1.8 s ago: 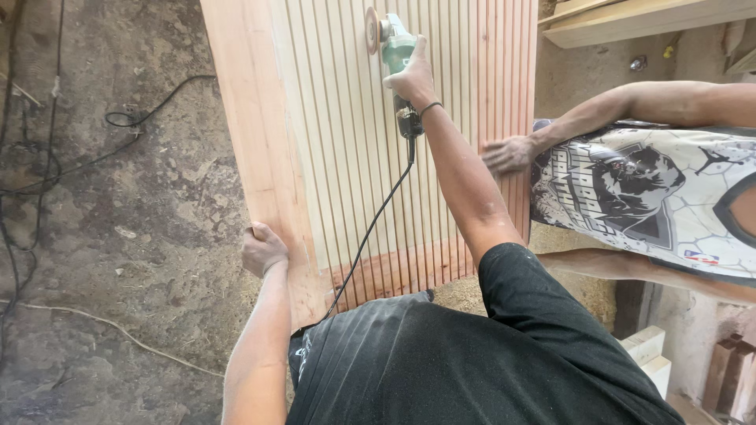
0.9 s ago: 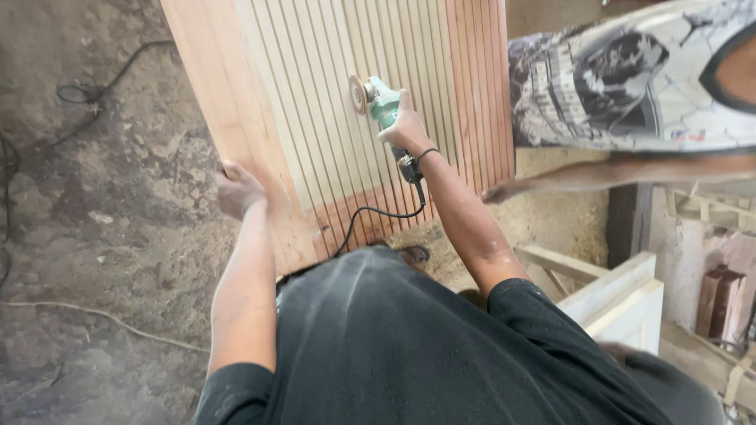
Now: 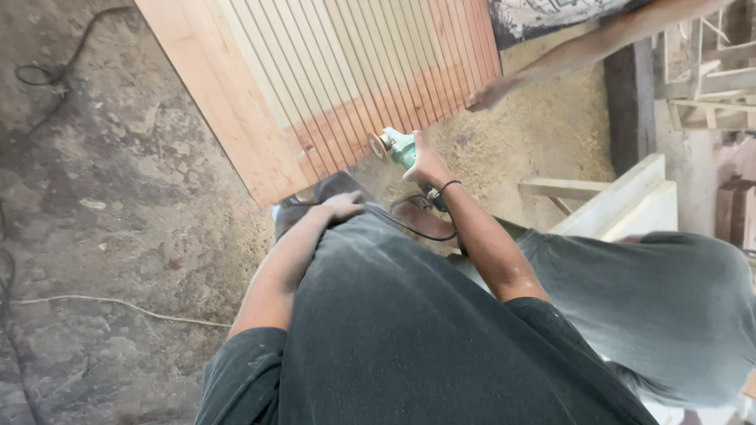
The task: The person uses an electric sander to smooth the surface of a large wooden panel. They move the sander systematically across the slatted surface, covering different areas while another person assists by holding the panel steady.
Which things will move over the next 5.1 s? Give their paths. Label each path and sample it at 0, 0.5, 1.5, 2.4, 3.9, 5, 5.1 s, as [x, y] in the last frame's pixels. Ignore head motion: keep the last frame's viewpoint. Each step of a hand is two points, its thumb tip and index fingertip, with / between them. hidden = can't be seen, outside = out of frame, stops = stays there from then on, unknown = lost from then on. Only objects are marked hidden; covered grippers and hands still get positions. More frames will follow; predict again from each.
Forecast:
green corded angle grinder with sanding disc: [409, 158] [399, 101] outside [358, 65] outside outside outside
left hand: [364, 211]/[363, 201] [262, 251]/[248, 250] [242, 189]/[236, 198] [215, 230]/[206, 239] [216, 201]/[212, 214] [238, 203]/[221, 207] [227, 207]/[209, 212]
right hand: [407, 176]/[416, 136] [393, 122]/[401, 79] outside [357, 89]/[375, 37] outside outside outside

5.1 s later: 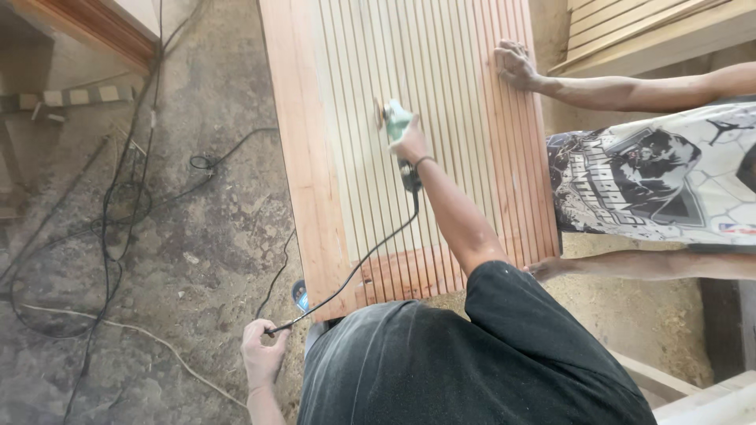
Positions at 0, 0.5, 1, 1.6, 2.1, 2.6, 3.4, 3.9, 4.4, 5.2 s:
green corded angle grinder with sanding disc: [399, 130] [413, 218] [426, 283] [438, 316] [408, 160] [388, 91] [389, 128] [404, 216] [417, 286] [420, 285]
left hand: [287, 328]/[273, 330] [279, 349]/[261, 356] [300, 365]/[282, 366] [302, 351]/[286, 352] [280, 329]/[268, 341] [326, 312]/[314, 325] [291, 325]/[280, 331] [287, 354]/[274, 362] [302, 382]/[284, 387] [298, 363]/[286, 364]
right hand: [390, 146]/[411, 114] [406, 235]/[431, 200] [419, 302]/[441, 267] [432, 337]/[447, 301] [400, 176]/[418, 146] [382, 108]/[404, 71] [383, 143]/[406, 112] [400, 234]/[424, 197] [410, 304]/[430, 270] [414, 307]/[432, 269]

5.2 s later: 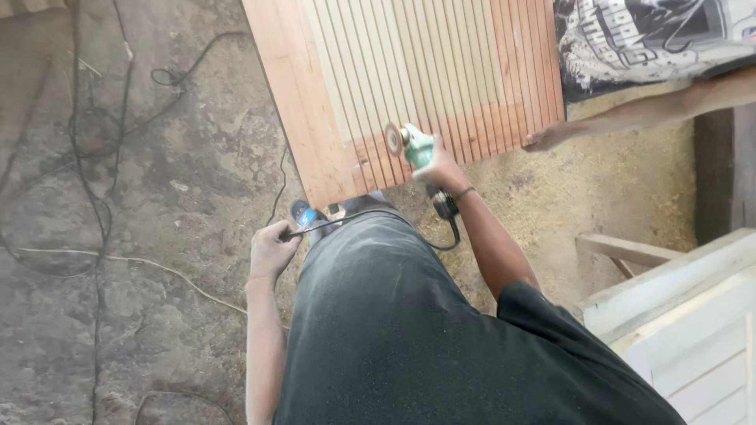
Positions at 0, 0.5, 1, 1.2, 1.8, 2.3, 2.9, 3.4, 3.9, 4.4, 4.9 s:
green corded angle grinder with sanding disc: [421, 155] outside outside outside outside [393, 105] [418, 204] [399, 165] [362, 34] outside outside
left hand: [301, 233]/[289, 236] [294, 204]/[285, 217] [296, 178]/[286, 188] [295, 177]/[284, 186] [283, 191]/[274, 197] [279, 229]/[264, 241] [287, 261]/[272, 267] [257, 277]/[241, 291] [223, 254]/[210, 262] [205, 168]/[197, 172] [213, 158]/[205, 163]
right hand: [416, 176]/[432, 138] outside outside outside outside [389, 126]/[413, 79] [415, 220]/[432, 180] [390, 185]/[408, 150] [354, 63]/[367, 28] outside outside

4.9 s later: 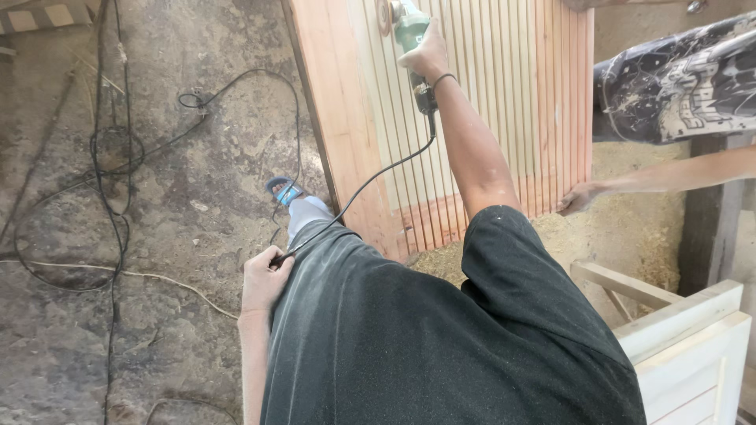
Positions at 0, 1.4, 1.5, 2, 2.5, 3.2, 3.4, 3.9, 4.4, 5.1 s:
green corded angle grinder with sanding disc: [413, 41] [441, 246] [443, 259] [439, 270] [416, 126] outside outside outside [403, 66] [426, 204]
left hand: [291, 259]/[282, 262] [314, 329]/[307, 326] [318, 339]/[311, 334] [300, 347]/[287, 352] [253, 296]/[243, 306] [236, 193]/[226, 208] [247, 188]/[237, 203] [245, 186]/[233, 201] [250, 220]/[237, 231] [285, 292]/[270, 298]
right hand: [403, 60]/[427, 24] [436, 264]/[455, 230] [439, 278]/[458, 245] [432, 291]/[450, 259] [403, 149]/[426, 115] outside outside outside [394, 89]/[420, 50] [420, 226]/[439, 193]

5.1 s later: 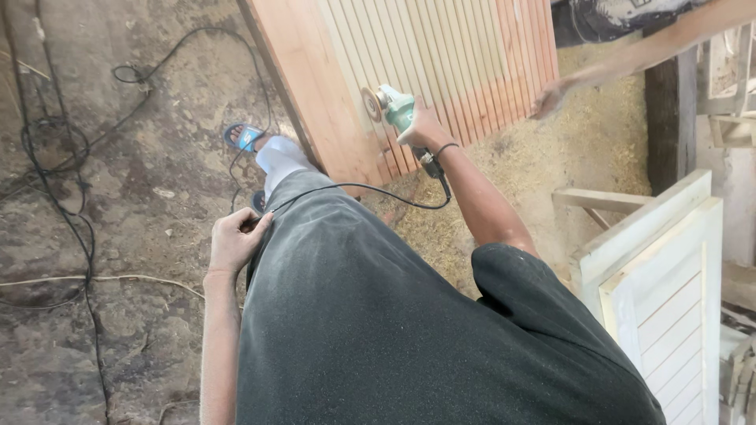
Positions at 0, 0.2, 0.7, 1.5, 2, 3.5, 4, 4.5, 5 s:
green corded angle grinder with sanding disc: [403, 117] [414, 146] [434, 203] outside outside outside outside outside outside
left hand: [269, 217]/[255, 227] [288, 230]/[274, 241] [299, 213]/[289, 219] [100, 54]/[106, 52] [41, 46]/[53, 54] outside outside outside outside
right hand: [401, 141]/[414, 104] [414, 169]/[424, 129] [430, 224]/[440, 191] outside outside outside outside outside outside

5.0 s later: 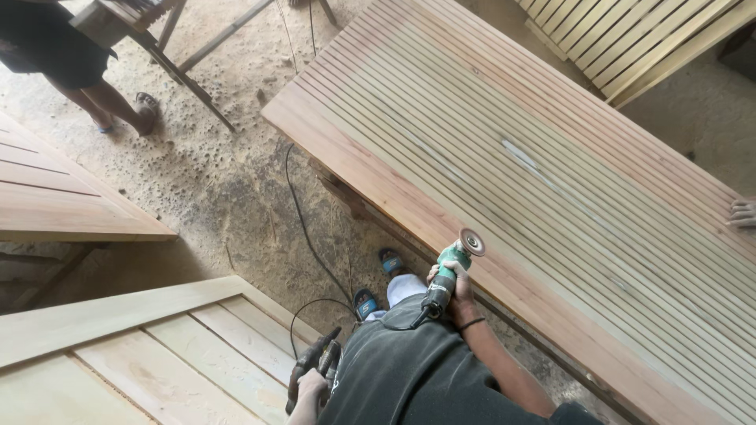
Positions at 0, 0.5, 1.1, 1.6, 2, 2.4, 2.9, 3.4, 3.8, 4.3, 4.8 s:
green corded angle grinder with sanding disc: [450, 268] [470, 271] [529, 268] [577, 232] [610, 167] [550, 62] outside outside outside outside outside
black electric air blower: [313, 366] [324, 341] [328, 341] [350, 331] [350, 331] [350, 331] hidden hidden hidden hidden hidden
left hand: [332, 367]/[325, 357] [318, 363]/[317, 372] [321, 374]/[316, 384] [483, 305]/[476, 309] [335, 276]/[333, 290] [348, 127]/[343, 140] [374, 104]/[374, 88] [376, 109]/[374, 92] [375, 111]/[374, 95] [375, 110]/[374, 94] [409, 102]/[405, 89]
right hand: [445, 260]/[437, 262] [466, 263]/[457, 262] [524, 263]/[512, 265] [571, 223]/[563, 225] [596, 166]/[597, 164] [538, 70]/[548, 39] outside outside outside outside [501, 6]/outside

